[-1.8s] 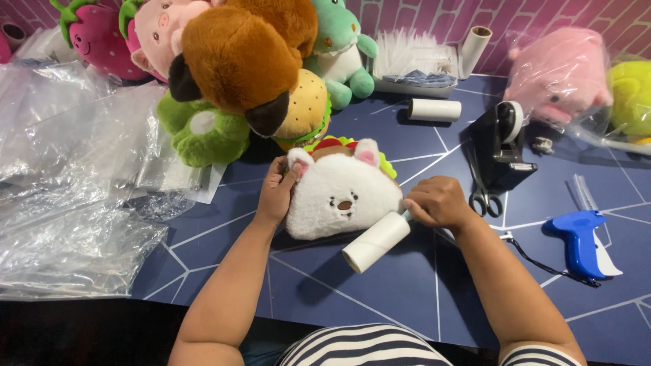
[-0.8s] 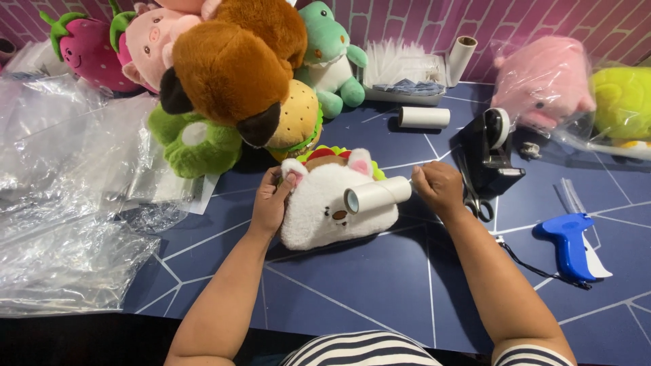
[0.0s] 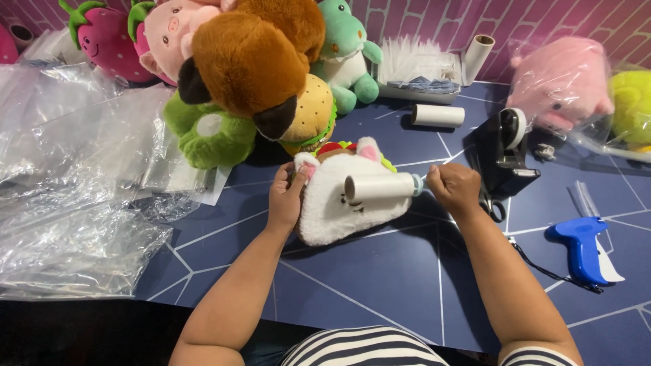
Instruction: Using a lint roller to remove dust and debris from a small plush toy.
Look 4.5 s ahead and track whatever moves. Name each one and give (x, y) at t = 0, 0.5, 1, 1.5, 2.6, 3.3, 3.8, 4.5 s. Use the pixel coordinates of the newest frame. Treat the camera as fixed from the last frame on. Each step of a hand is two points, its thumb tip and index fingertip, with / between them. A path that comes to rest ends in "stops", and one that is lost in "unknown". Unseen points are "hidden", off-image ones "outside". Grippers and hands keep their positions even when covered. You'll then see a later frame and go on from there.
lint roller with light blue handle: (381, 187) (348, 183) (370, 216) (479, 155) (351, 243) (346, 221) (337, 229) (358, 229)
right hand: (434, 164)/(444, 189) (403, 174)/(407, 182) (413, 184)/(407, 205) (440, 164)/(432, 197) (383, 208)/(397, 216) (393, 201)/(397, 211) (378, 208)/(390, 218) (399, 198)/(411, 212)

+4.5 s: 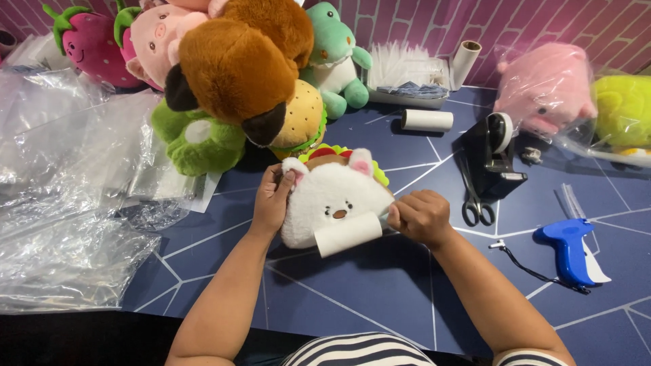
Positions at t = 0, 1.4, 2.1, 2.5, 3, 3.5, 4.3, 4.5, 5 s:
white taco-shaped animal plush: (334, 197) (337, 204) (334, 198) (332, 197) (347, 206) (344, 202) (340, 200) (338, 202) (339, 197)
lint roller with light blue handle: (349, 235) (384, 220) (365, 203) (374, 242) (365, 176) (365, 211) (341, 213) (335, 189) (323, 258)
left hand: (291, 171)/(293, 169) (296, 175)/(298, 172) (292, 169)/(292, 168) (288, 165)/(290, 167) (304, 177)/(304, 175) (299, 175)/(299, 173) stops
right hand: (389, 203)/(402, 217) (411, 180)/(422, 202) (411, 179)/(419, 202) (405, 198)/(420, 212) (417, 165)/(421, 196) (414, 185)/(420, 209) (392, 199)/(396, 210) (380, 191)/(392, 202) (360, 238)/(377, 237)

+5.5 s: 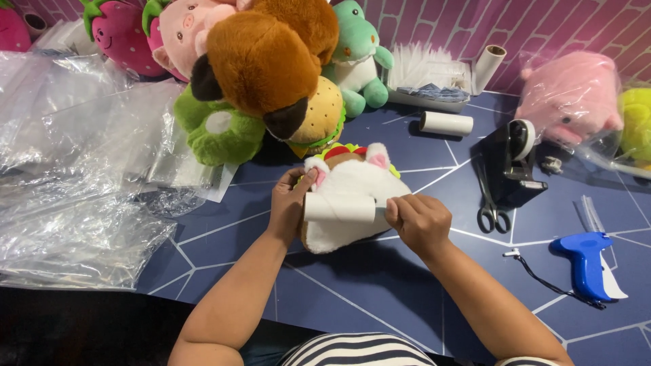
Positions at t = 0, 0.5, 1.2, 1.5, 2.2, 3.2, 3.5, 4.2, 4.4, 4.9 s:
white taco-shaped animal plush: (352, 198) (352, 195) (352, 195) (351, 193) (352, 193) (345, 202) (340, 201) (339, 198) (337, 196) (343, 197)
lint roller with light blue handle: (342, 208) (337, 259) (348, 220) (343, 245) (330, 237) (373, 237) (384, 224) (386, 242) (388, 245) (365, 230)
left hand: (319, 170)/(314, 173) (313, 168)/(310, 167) (312, 167)/(308, 168) (310, 166)/(307, 167) (310, 166)/(307, 169) (311, 167)/(308, 168) (309, 166)/(305, 165) (305, 164)/(302, 165) (300, 163)/(297, 165) (305, 164)/(302, 167)
right hand: (387, 202)/(396, 208) (378, 235)/(389, 232) (390, 213)/(400, 216) (385, 231)/(392, 226) (368, 224)/(384, 227) (414, 202)/(422, 215) (432, 192)/(431, 209) (415, 197)/(430, 214) (414, 201)/(430, 217) (408, 199)/(418, 217)

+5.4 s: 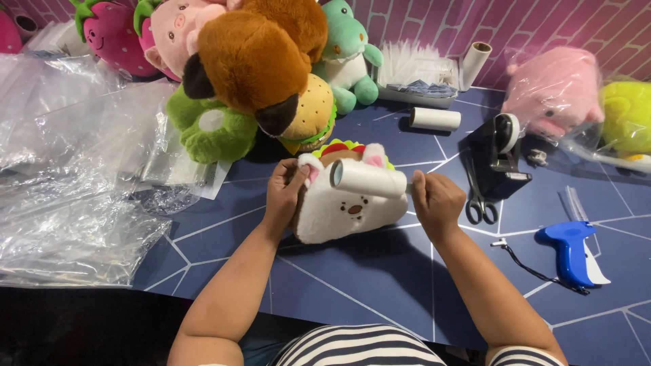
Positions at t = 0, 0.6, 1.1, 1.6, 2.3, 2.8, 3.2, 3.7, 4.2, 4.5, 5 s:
white taco-shaped animal plush: (348, 194) (351, 191) (351, 190) (358, 189) (360, 191) (360, 191) (358, 190) (351, 181) stops
lint roller with light blue handle: (370, 179) (367, 228) (401, 201) (421, 174) (439, 165) (430, 168) (429, 163) (420, 162) (407, 167) (382, 166) (359, 207)
left hand: (307, 164)/(305, 166) (308, 164)/(306, 164) (311, 161)/(311, 161) (329, 190)/(311, 148) (334, 197)/(321, 164) (331, 193)/(320, 163) (331, 193)/(319, 163) (325, 183)/(315, 162) (321, 181)/(308, 160) (320, 180)/(308, 159) (320, 173)/(312, 156)
right hand: (419, 174)/(419, 197) (408, 212)/(399, 207) (435, 213)/(411, 198) (446, 195)/(427, 191) (456, 184)/(431, 190) (452, 188)/(428, 192) (455, 185)/(431, 189) (452, 181)/(434, 187) (448, 175)/(434, 182) (420, 173)/(421, 180) (396, 201)/(404, 199)

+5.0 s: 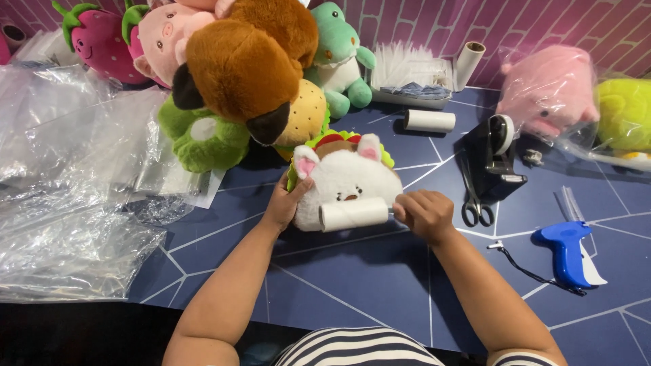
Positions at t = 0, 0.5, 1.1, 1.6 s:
lint roller with light blue handle: (355, 213) (331, 189) (393, 151) (401, 129)
left hand: (315, 179)/(307, 162) (332, 208)/(317, 173) (326, 202)/(305, 164) (322, 207)/(313, 175)
right hand: (392, 207)/(401, 204) (369, 181)/(385, 184) (439, 149)/(435, 172) (441, 144)/(438, 168)

